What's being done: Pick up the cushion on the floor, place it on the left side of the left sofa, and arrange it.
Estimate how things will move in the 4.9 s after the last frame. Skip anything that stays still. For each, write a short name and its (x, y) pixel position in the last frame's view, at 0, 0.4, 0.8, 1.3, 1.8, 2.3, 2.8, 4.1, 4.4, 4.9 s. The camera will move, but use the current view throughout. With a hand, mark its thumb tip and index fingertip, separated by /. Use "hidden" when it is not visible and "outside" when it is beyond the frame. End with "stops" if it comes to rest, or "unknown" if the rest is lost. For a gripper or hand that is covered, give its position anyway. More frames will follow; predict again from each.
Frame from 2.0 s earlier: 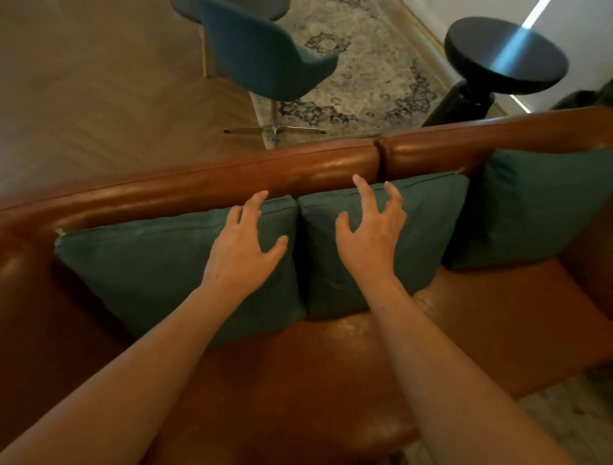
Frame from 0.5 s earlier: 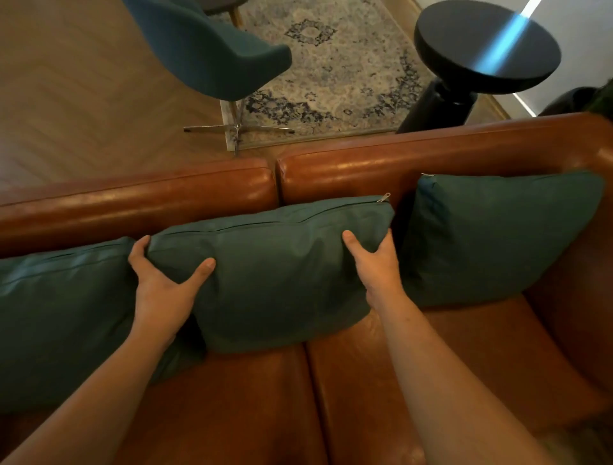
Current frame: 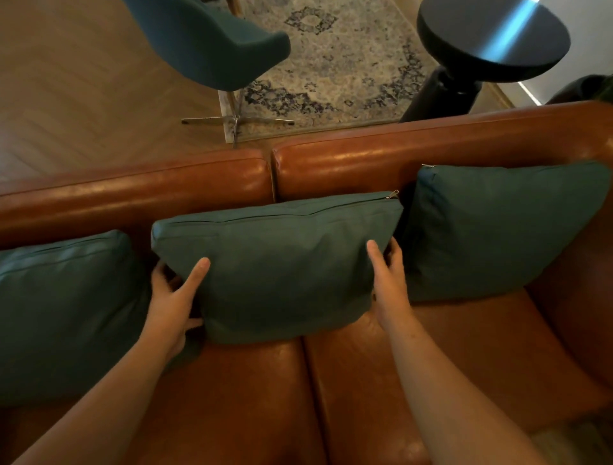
left hand: (205, 261)/(168, 250) (188, 271)/(181, 267) (183, 286)/(195, 284) (207, 307)/(193, 309) (213, 324)/(224, 321) (256, 328)/(185, 298) (238, 285)/(178, 237) (215, 248)/(153, 208) (250, 240)/(242, 208) (210, 238)/(191, 209)
right hand: (367, 238)/(384, 230) (372, 247)/(385, 240) (365, 265)/(370, 260) (352, 288)/(374, 282) (330, 317)/(357, 305) (317, 312)/(373, 284) (310, 271)/(355, 230) (352, 212)/(399, 196) (257, 226)/(255, 201) (352, 202)/(355, 183)

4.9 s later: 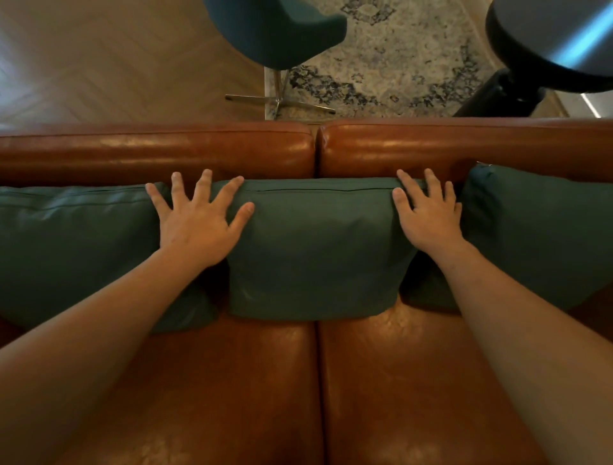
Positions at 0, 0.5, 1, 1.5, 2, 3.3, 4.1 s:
teal cushion: (536, 240) (536, 240) (536, 240) (537, 244) (541, 243) (522, 240) (547, 236)
left hand: (251, 203)/(236, 173) (354, 166)/(338, 122) (538, 193)/(546, 140) (522, 216)/(511, 184) (535, 198)/(467, 194) (537, 249)/(444, 243) (535, 248)/(496, 212)
right hand: (397, 190)/(401, 172) (454, 180)/(463, 147) (574, 191)/(577, 164) (609, 215)/(590, 187) outside (599, 266)/(598, 280) (579, 250)/(607, 231)

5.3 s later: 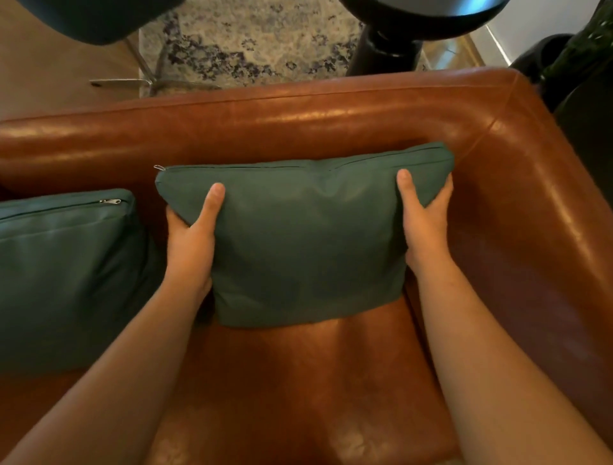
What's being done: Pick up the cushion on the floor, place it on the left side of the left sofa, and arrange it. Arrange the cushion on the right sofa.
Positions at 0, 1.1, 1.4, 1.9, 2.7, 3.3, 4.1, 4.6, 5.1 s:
teal cushion: (308, 238) (314, 242) (313, 243) (314, 275) hidden hidden hidden hidden hidden
left hand: (217, 185)/(176, 184) (255, 192)/(244, 166) (254, 224)/(199, 184) (247, 223)/(179, 176) unknown
right hand: (399, 174)/(441, 170) (389, 174)/(398, 158) (398, 200)/(420, 190) (406, 212)/(455, 197) unknown

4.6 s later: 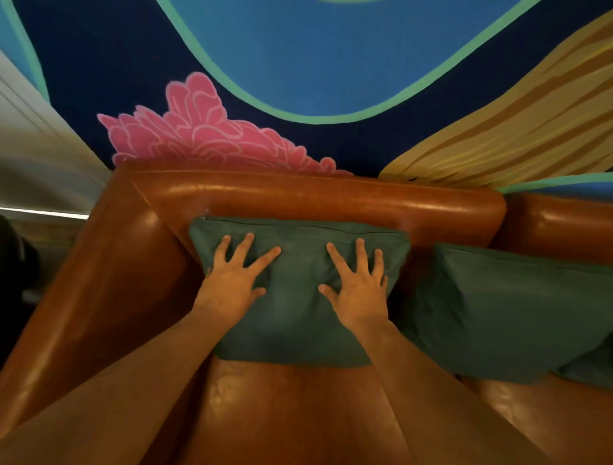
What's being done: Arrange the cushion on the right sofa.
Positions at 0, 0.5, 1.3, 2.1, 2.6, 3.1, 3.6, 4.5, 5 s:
left hand: (265, 287)/(278, 242) (261, 276)/(214, 246) (266, 297)/(227, 273) (240, 317)/(219, 328) (276, 304)/(259, 314) (283, 302)/(250, 257) (288, 306)/(274, 243) unknown
right hand: (320, 282)/(332, 240) (339, 279)/(401, 259) (344, 296)/(369, 285) unknown

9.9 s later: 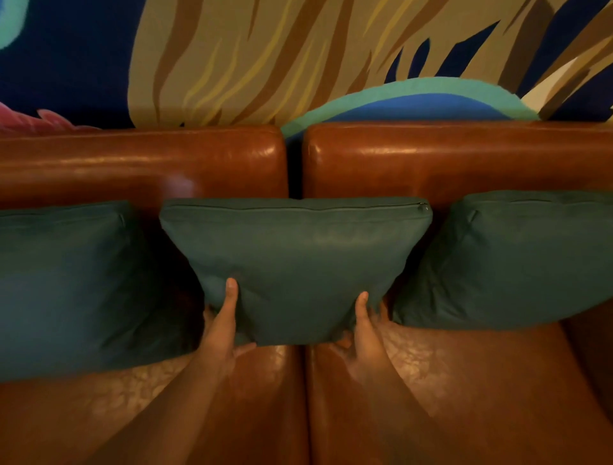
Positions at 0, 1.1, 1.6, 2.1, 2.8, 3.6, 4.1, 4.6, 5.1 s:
teal cushion: (297, 268) (296, 268) (294, 269) (296, 271) (291, 275) (301, 278) (294, 282) stops
left hand: (226, 277)/(220, 288) (240, 250)/(204, 208) (170, 231)/(143, 230) (196, 248)/(223, 244) (203, 239)/(180, 199) (242, 237)/(227, 203) (246, 256)/(233, 215) (208, 246)/(136, 223) (197, 252)/(175, 243)
right hand: (360, 292)/(373, 288) (359, 246)/(387, 218) (419, 238)/(434, 236) (393, 256)/(373, 255) (339, 236)/(346, 206) (369, 222)/(380, 195) (361, 240)/(387, 217) (379, 239)/(409, 236) (392, 264)/(412, 268)

